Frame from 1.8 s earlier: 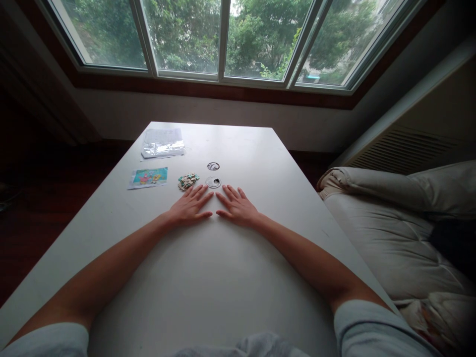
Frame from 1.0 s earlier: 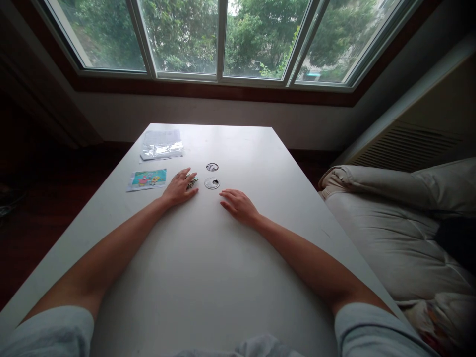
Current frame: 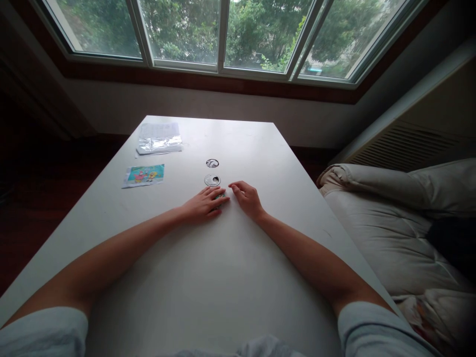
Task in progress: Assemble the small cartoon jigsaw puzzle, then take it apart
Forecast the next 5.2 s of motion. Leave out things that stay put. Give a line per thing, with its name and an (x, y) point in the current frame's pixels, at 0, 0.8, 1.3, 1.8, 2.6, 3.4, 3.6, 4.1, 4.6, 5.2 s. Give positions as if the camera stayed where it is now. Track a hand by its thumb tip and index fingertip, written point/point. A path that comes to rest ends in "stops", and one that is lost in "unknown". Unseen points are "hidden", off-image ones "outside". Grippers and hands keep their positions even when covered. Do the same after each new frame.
pile of small jigsaw puzzle pieces: hidden (218, 194) (212, 200) (214, 202) (211, 201) (214, 202) (214, 203) (214, 204) stops
left hand: (221, 211)/(231, 199) (215, 194)/(220, 186) (210, 190)/(215, 187) (212, 195)/(213, 194) (203, 185)/(205, 184) (211, 190)/(212, 190) (210, 189)/(211, 189) (209, 189)/(210, 187) (205, 185)/(205, 186) (213, 194)/(215, 193)
right hand: (234, 186)/(229, 187) (224, 188)/(221, 185) (219, 197)/(215, 191) (221, 195)/(217, 193) (225, 192)/(220, 189) (225, 189)/(220, 184) (220, 192)/(217, 188) (227, 184)/(226, 183) (219, 195)/(216, 191) (226, 186)/(226, 186)

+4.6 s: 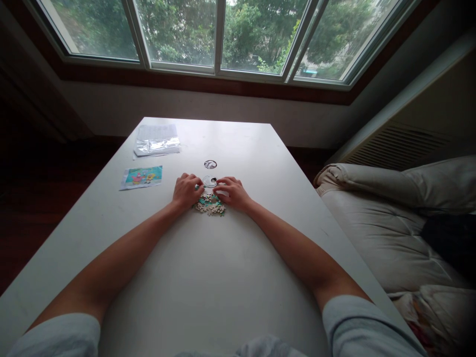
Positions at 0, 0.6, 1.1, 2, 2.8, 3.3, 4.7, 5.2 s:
left hand: (203, 186)/(203, 187) (210, 195)/(212, 194) (211, 198)/(210, 197) (210, 198)/(210, 199) (202, 190)/(205, 191) (199, 199)/(199, 200) (197, 188)/(198, 188) (201, 191)/(208, 192)
right hand: (216, 195)/(213, 192) (223, 186)/(223, 186) (226, 188)/(225, 190) (220, 205)/(222, 202) (223, 199)/(222, 197) (220, 201)/(221, 202) (226, 189)/(223, 188) (224, 193)/(220, 191)

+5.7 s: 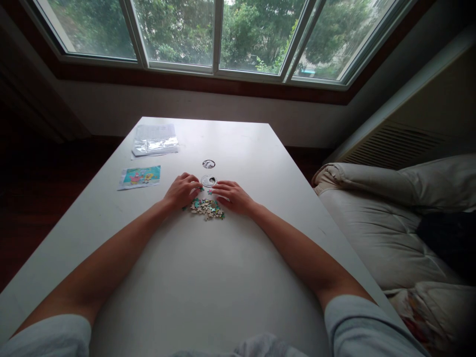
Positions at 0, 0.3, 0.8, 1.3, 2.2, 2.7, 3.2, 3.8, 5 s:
left hand: (200, 190)/(204, 188) (199, 192)/(202, 193) (196, 210)/(195, 207) (196, 202)/(196, 205) (195, 201)/(200, 201) (195, 192)/(196, 191) (194, 188)/(196, 186) (192, 197)/(190, 195) (188, 200)/(185, 199)
right hand: (218, 198)/(210, 193) (218, 198)/(212, 196) (213, 205)/(214, 206) (221, 196)/(220, 196) (218, 203)/(218, 204) (228, 194)/(226, 196) (224, 197)/(222, 196) (217, 215)/(220, 211) (235, 193)/(232, 193)

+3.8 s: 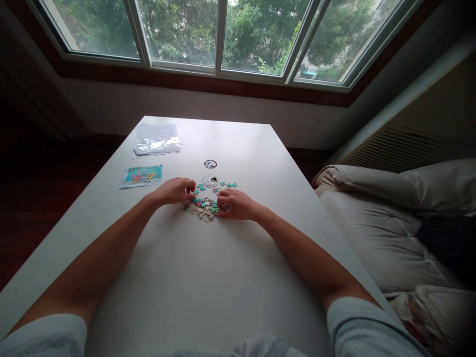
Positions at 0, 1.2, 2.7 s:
left hand: (194, 196)/(192, 194) (190, 200)/(188, 199) (182, 203)/(182, 202)
right hand: (219, 215)/(222, 211) (237, 193)/(234, 193) (222, 211)/(222, 210)

